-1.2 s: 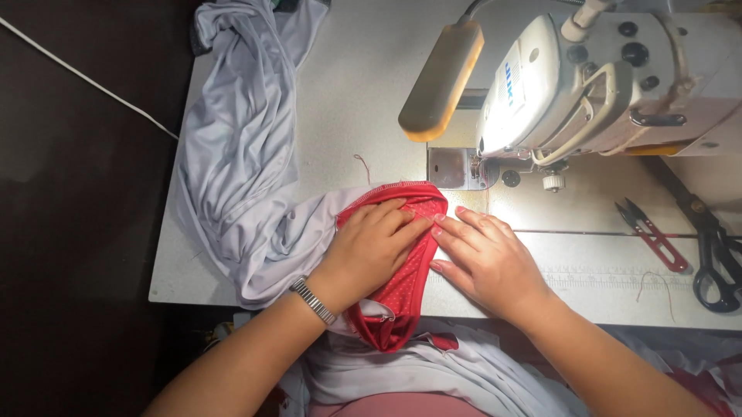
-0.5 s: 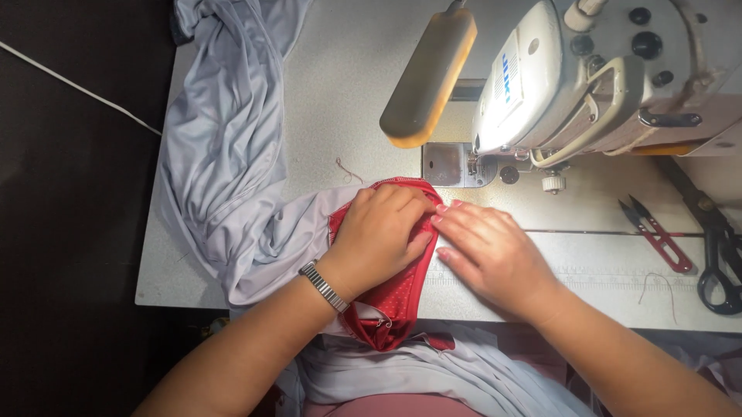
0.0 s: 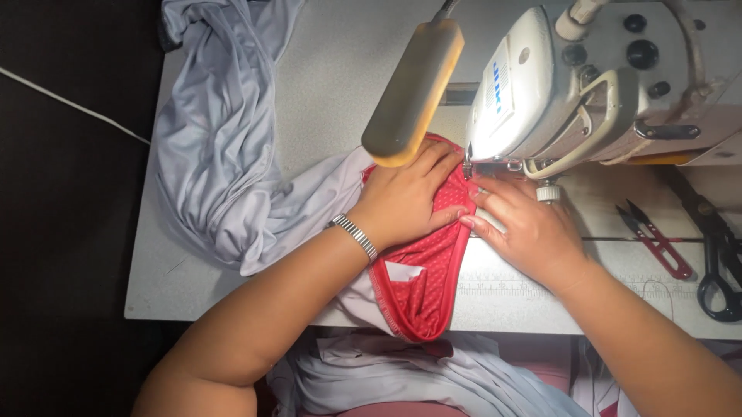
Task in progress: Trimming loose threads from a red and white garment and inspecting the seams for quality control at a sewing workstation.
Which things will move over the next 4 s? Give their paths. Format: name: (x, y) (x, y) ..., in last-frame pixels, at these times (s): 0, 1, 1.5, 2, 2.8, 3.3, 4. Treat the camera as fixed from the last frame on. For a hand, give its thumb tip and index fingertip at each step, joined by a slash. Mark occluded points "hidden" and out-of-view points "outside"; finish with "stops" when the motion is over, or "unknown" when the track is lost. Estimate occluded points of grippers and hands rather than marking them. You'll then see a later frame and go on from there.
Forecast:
left hand: (459, 209)/(458, 157) (456, 224)/(460, 185) (456, 224)/(460, 187) (454, 220)/(460, 185) (469, 312)/(454, 263) (479, 274)/(476, 204) (476, 266)/(466, 215)
right hand: (466, 221)/(471, 198) (470, 202)/(472, 183) (472, 202)/(475, 182) (474, 199)/(474, 181) (507, 199)/(515, 177) (483, 240)/(483, 235) (477, 231)/(480, 231)

